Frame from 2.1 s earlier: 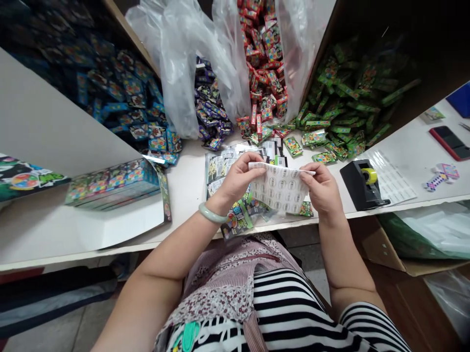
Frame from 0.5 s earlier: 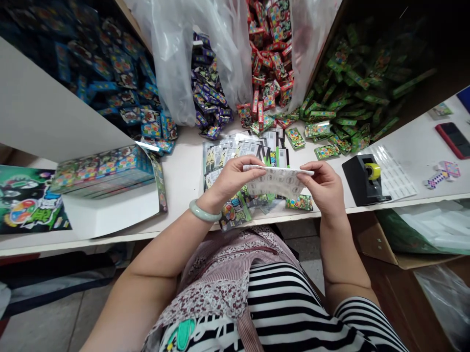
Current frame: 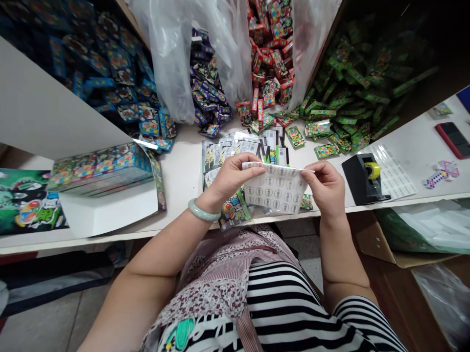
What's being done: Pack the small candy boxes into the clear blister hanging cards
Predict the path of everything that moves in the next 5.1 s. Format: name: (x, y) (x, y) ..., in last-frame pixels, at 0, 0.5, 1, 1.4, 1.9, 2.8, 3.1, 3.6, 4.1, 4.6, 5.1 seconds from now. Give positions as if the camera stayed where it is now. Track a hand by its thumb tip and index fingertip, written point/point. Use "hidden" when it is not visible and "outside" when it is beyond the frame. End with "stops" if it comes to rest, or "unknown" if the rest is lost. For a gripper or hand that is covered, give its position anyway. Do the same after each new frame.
left hand: (266, 170)/(262, 168) (268, 171)/(262, 170) (268, 171)/(263, 172) (270, 176)/(266, 176) (264, 168)/(260, 171) (264, 169)/(261, 172) (264, 170)/(263, 168) (264, 168)/(257, 177) (264, 169)/(263, 170) (264, 169)/(262, 170) (262, 170)/(260, 174)
right hand: (300, 170)/(305, 173) (292, 177)/(296, 172) (291, 175)/(296, 179) (286, 178)/(291, 179) (287, 174)/(291, 178) (286, 176)/(288, 173) (287, 176)/(286, 174) (286, 177)/(285, 174) stops

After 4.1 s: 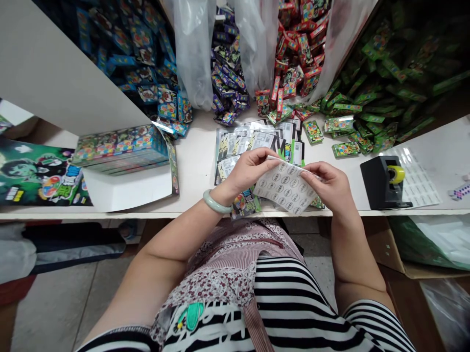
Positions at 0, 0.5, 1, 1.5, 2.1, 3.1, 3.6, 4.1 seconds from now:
white sticker sheet: (287, 187) (286, 185) (286, 189) (292, 188) (294, 167) (313, 177) (319, 176) (317, 179)
green candy box: (317, 201) (317, 201) (317, 201) (317, 201) (313, 198) (321, 180) stops
left hand: (281, 162)/(280, 163) (281, 162)/(279, 162) (279, 162)/(277, 167) (283, 169)/(277, 167) (283, 152)/(278, 149) (303, 172)/(311, 159) (303, 192)/(317, 185) (269, 165)/(277, 150)
right hand: (301, 174)/(302, 171) (302, 174)/(303, 171) (302, 175)/(303, 170) (308, 173)/(310, 165) (320, 196)/(322, 189) (320, 189)/(319, 181) (339, 170)/(337, 170) (314, 189)/(316, 190)

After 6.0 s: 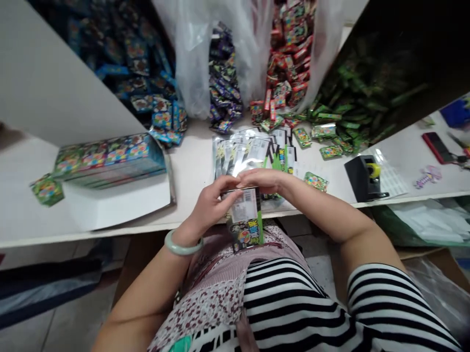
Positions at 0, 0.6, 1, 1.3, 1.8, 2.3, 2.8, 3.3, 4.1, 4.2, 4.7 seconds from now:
clear blister hanging card: (246, 215) (235, 169) (238, 178) (243, 174) (241, 171) (236, 182) (242, 183) (236, 180) (226, 178) (224, 178) (229, 179)
green candy box: (302, 138) (301, 138) (304, 141) (306, 145) (282, 153) (275, 180) (270, 179) hidden hidden hidden hidden
red candy box: hidden hidden hidden hidden hidden hidden hidden hidden (278, 131) (277, 136) (279, 153)
left hand: (243, 194)/(241, 185) (213, 172)/(201, 164) (221, 184)/(206, 165) (246, 192)/(241, 162) (244, 190)/(239, 154) (241, 200)/(239, 163) (242, 202)/(242, 169) (238, 197)/(233, 164) (230, 195)/(222, 163) (229, 196)/(221, 164) (232, 197)/(225, 165)
right hand: (237, 187)/(238, 186) (301, 140)/(306, 142) (311, 144)/(311, 141) (304, 153)/(308, 138) (282, 168)/(279, 137) (279, 194)/(263, 175) (269, 193)/(258, 170) (259, 182)/(258, 176) (282, 143)/(282, 122) (281, 148)/(282, 123) (276, 154)/(274, 136)

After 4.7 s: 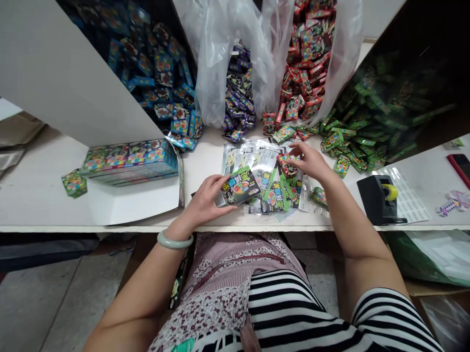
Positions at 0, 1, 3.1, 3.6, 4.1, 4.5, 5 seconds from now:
clear blister hanging card: (234, 189) (242, 193) (230, 197) (230, 197) (230, 197) (230, 197) (225, 198)
red candy box: (287, 164) (272, 186) hidden hidden hidden hidden hidden
empty white display carton: hidden hidden hidden outside (33, 134) stops
left hand: (235, 206)/(232, 174) (243, 211)/(242, 178) outside (90, 159)/(70, 146) (97, 156)/(88, 145) (70, 206)/(83, 197) (212, 209)/(208, 186)
right hand: (283, 166)/(283, 147) (269, 204)/(259, 172) outside (92, 182)/(67, 188) (139, 195)/(130, 198) (228, 217)/(223, 215) (253, 210)/(249, 206)

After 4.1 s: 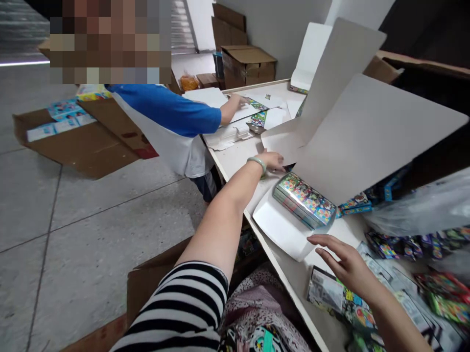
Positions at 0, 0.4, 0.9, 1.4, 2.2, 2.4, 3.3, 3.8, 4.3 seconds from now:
clear blister hanging card: (343, 301) (343, 301) (338, 295) (340, 290) (335, 290) (339, 290) (344, 298) (363, 314) (342, 281)
purple candy box: hidden hidden hidden hidden (424, 320) (420, 335) outside outside (362, 284)
left hand: (285, 169)/(286, 159) (277, 208)/(280, 204) (336, 305)/(345, 279) (341, 317)/(367, 299) (335, 320)/(365, 298) (337, 319)/(368, 297) (341, 327)/(378, 307) (353, 343)/(389, 317) (356, 288)/(362, 277)
right hand: (321, 252)/(311, 244) outside/(351, 336) outside (420, 305)/(409, 294) (450, 335)/(433, 314) (446, 335)/(425, 314) outside outside (422, 329)/(410, 311)

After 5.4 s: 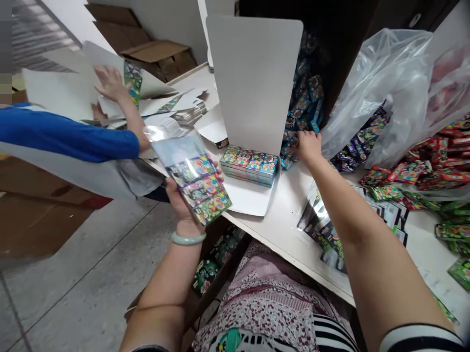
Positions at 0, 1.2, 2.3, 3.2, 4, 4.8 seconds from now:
clear blister hanging card: (195, 178) (317, 222) (322, 240) (333, 266) (333, 278) (328, 278)
blue candy box: hidden (354, 229) (365, 262) (340, 241) (339, 247) (336, 251)
left hand: (166, 173)/(203, 157) (313, 244)/(317, 212) (312, 257)/(330, 225) (327, 256)/(326, 223) (330, 239)/(327, 236) (325, 249)/(323, 244)
right hand: (292, 141)/(294, 134) (350, 241)/(353, 214) (355, 274)/(348, 240) (357, 254)/(366, 242) (348, 250)/(353, 249) (348, 266)/(341, 255)

